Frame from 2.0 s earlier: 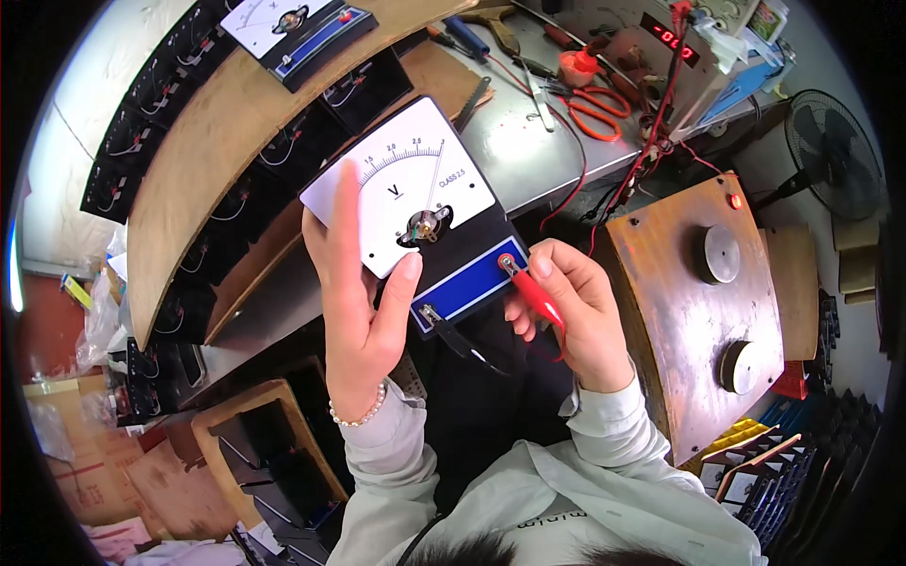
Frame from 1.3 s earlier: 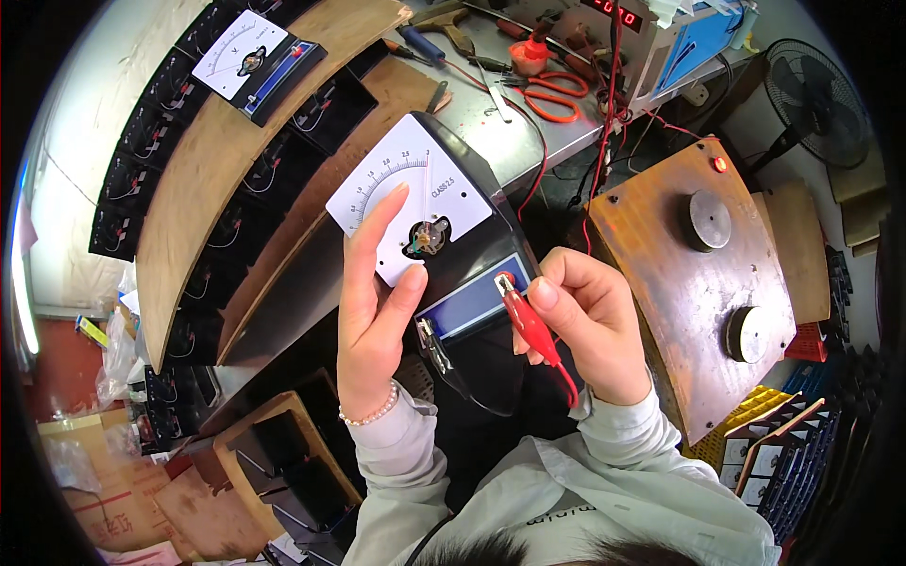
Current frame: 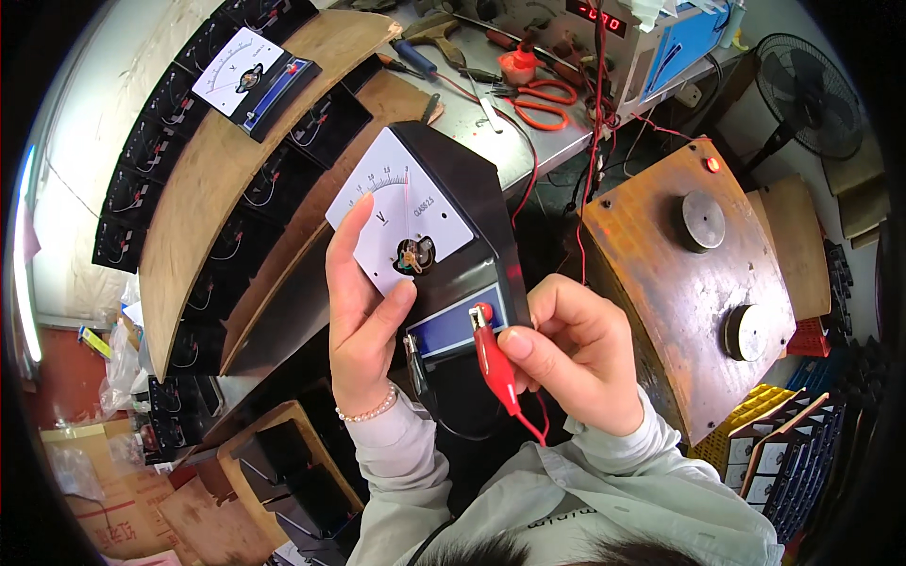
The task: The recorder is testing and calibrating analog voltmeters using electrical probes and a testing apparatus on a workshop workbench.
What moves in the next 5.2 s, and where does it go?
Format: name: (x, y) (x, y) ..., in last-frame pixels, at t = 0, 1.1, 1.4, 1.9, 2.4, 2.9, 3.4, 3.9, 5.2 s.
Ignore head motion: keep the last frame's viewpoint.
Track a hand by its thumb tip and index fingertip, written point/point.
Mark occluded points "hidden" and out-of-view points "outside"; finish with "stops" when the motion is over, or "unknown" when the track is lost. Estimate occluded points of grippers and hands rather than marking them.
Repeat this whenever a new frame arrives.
analog voltmeter with black case: (428, 255) (354, 271) (366, 272) (373, 281) (371, 288) (368, 285) stops
red alligator clip lead: (494, 361) (410, 290) (444, 297) (461, 314) (444, 304) (445, 303) (441, 302) (436, 301) (451, 296)
thin dark metal blade tool: (429, 109) (429, 109) (434, 103) (414, 167) (381, 311) (381, 311) (374, 309) (418, 290) (421, 292)
black alligator clip lead: (419, 374) (346, 341) (383, 351) (400, 361) (399, 366) (397, 365) (398, 364) (399, 363) (389, 361)
left hand: (412, 286)/(368, 194) (335, 294)/(318, 259) (353, 298)/(328, 259) (372, 315)/(347, 248) (368, 317)/(361, 256) (366, 316)/(358, 256) unknown
right hand: (499, 336)/(524, 345) (446, 157)/(457, 156) (432, 124)/(457, 105) (473, 347)/(468, 327) (448, 342)/(424, 323) (440, 339)/(423, 327) (440, 343)/(410, 325) (438, 305)/(424, 286) (471, 317)/(450, 291)

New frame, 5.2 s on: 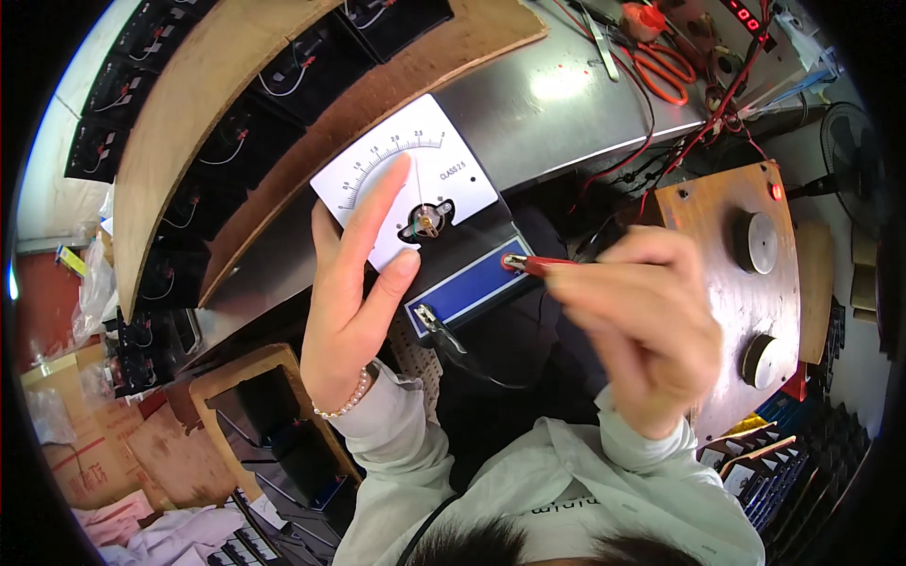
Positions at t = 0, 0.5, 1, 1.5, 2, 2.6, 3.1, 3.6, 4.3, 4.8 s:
analog voltmeter with black case: (423, 219) (433, 186) (433, 182) (443, 179) (446, 184) (448, 182) (521, 270) (552, 277) (535, 207) (480, 232)
red alligator clip lead: (541, 266) (542, 222) (545, 217) (546, 230) (572, 262) (587, 231) (620, 357) (643, 361) (615, 323) (549, 359)
thin dark metal blade tool: (545, 269) (587, 87) (537, 59) (555, 98) stops
black alligator clip lead: (443, 335) (464, 280) (467, 277) (474, 276) (473, 283) (475, 284) (426, 381) (441, 371) hidden hidden
left hand: (412, 260)/(406, 169) (425, 217)/(350, 133) (429, 216)/(396, 140) (436, 217)/(320, 139) (466, 214)/(344, 128) (441, 214)/(332, 141) (482, 281)/(453, 213) (514, 274)/(512, 224) (531, 308)/(383, 145) (365, 316)/(386, 225)
right hand: (574, 304)/(572, 273) (594, 109)/(587, 77) (539, 120)/(540, 73) (537, 242)/(552, 226) (555, 268)/(567, 253) (556, 230)/(551, 223) (582, 368)/(577, 389) (602, 371)/(589, 394) (558, 327)/(579, 272) (543, 347)/(532, 309)

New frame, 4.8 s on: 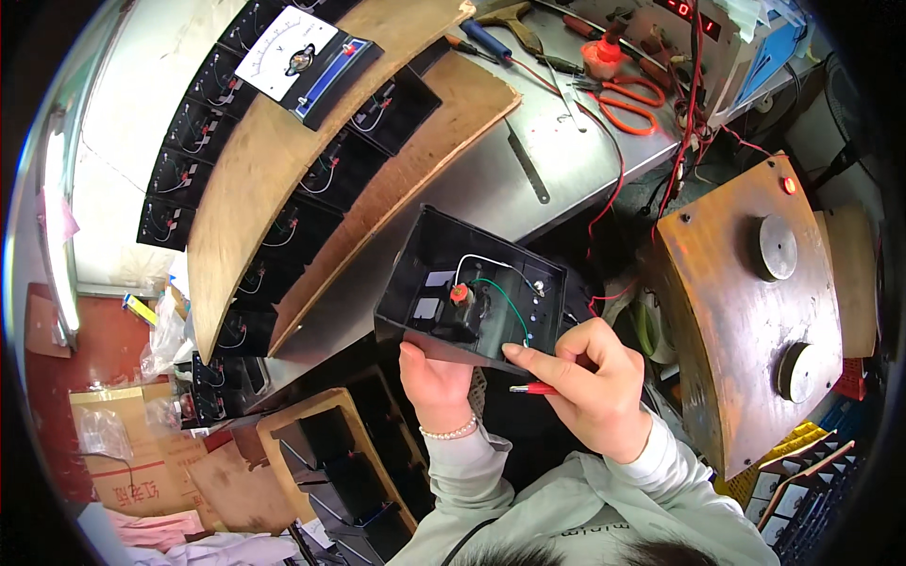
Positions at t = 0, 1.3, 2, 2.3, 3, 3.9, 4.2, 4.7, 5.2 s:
analog voltmeter with black case: (474, 290) (472, 298) (463, 298) (345, 345) (431, 341) (435, 342) stops
red alligator clip lead: (538, 389) (543, 402) (535, 405) (460, 429) hidden hidden hidden hidden hidden
thin dark metal blade tool: (528, 166) (528, 166) (528, 166) (528, 166) (559, 228) (462, 424) (468, 423) (471, 409) (477, 419)
left hand: (392, 358)/(406, 290) (389, 370)/(406, 293) (381, 379)/(404, 294) (290, 393)/(297, 337) (371, 415)/(365, 347) (374, 427)/(379, 346) stops
right hand: (540, 380)/(513, 348) (542, 392)/(514, 359) (536, 392)/(505, 358) (502, 463)/(483, 410) (598, 244)/(596, 225) (480, 423)/(484, 416) (486, 414)/(489, 411) (482, 422)/(490, 410) (505, 412)/(513, 413)

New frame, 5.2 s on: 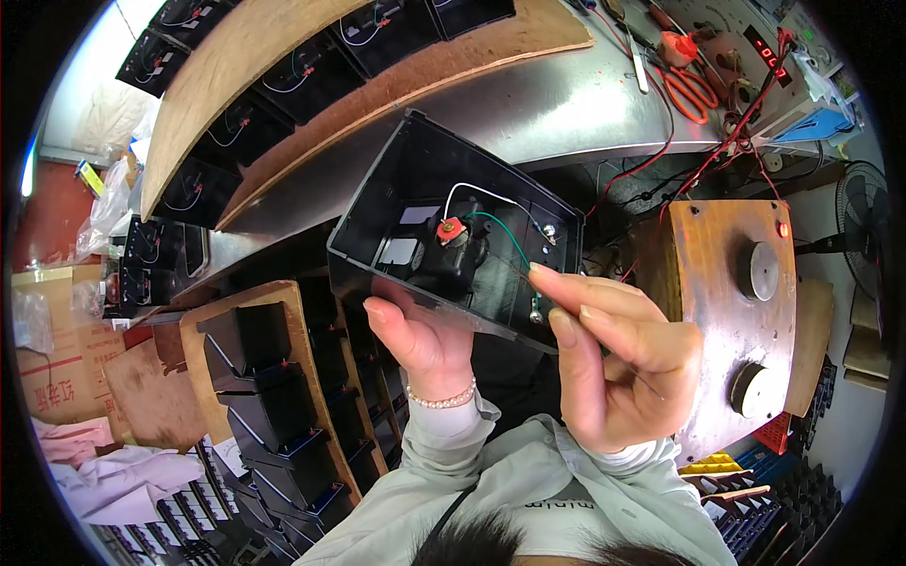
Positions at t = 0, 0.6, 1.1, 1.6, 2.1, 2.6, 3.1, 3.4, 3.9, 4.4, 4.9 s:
analog voltmeter with black case: (454, 232) (456, 234) (458, 242) (459, 250) (466, 248) (469, 244) (412, 154) (429, 138) (435, 143) stops
thin dark metal blade tool: (556, 307) (546, 300) (550, 298) (586, 306) (579, 310) (578, 304) (586, 84) (531, 136) stops
right hand: (553, 318)/(592, 310) (529, 316)/(567, 300) (520, 317)/(569, 296) (573, 328)/(612, 308) (564, 319)/(614, 307) (559, 315)/(607, 305) (600, 107)/(597, 66) (533, 286)/(539, 257) (465, 367)/(456, 359) (493, 224)/(492, 177) (496, 223)/(493, 180)

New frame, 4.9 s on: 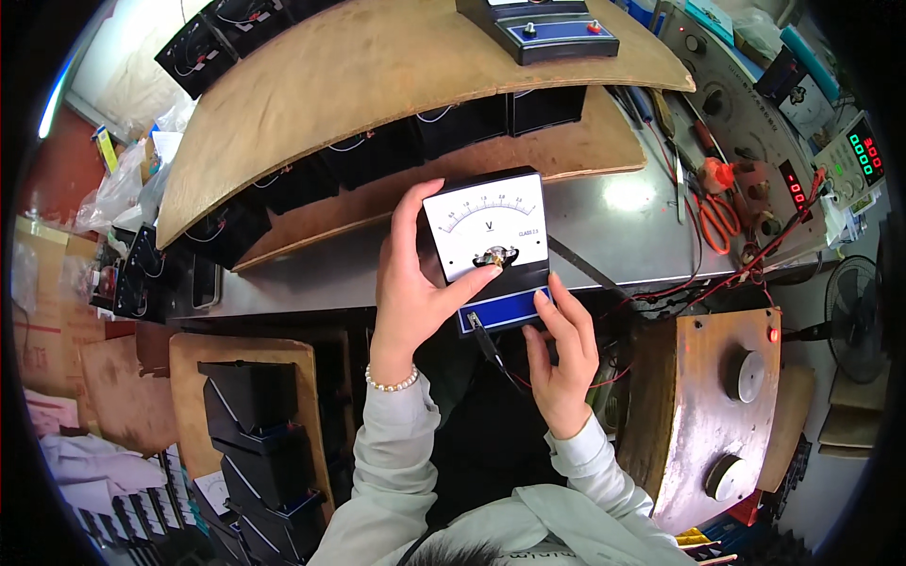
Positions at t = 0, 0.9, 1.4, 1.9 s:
analog voltmeter with black case: (491, 250) (493, 250) (496, 251) (494, 232)
black alligator clip lead: (484, 341) (487, 340) (489, 342) (494, 319)
left hand: (492, 267)/(436, 183) (497, 268)/(436, 184) (501, 270)/(440, 184) (494, 254)/(429, 136)
right hand: (525, 328)/(535, 294) (530, 323)/(537, 291) (531, 328)/(542, 292) (632, 276)/(643, 242)

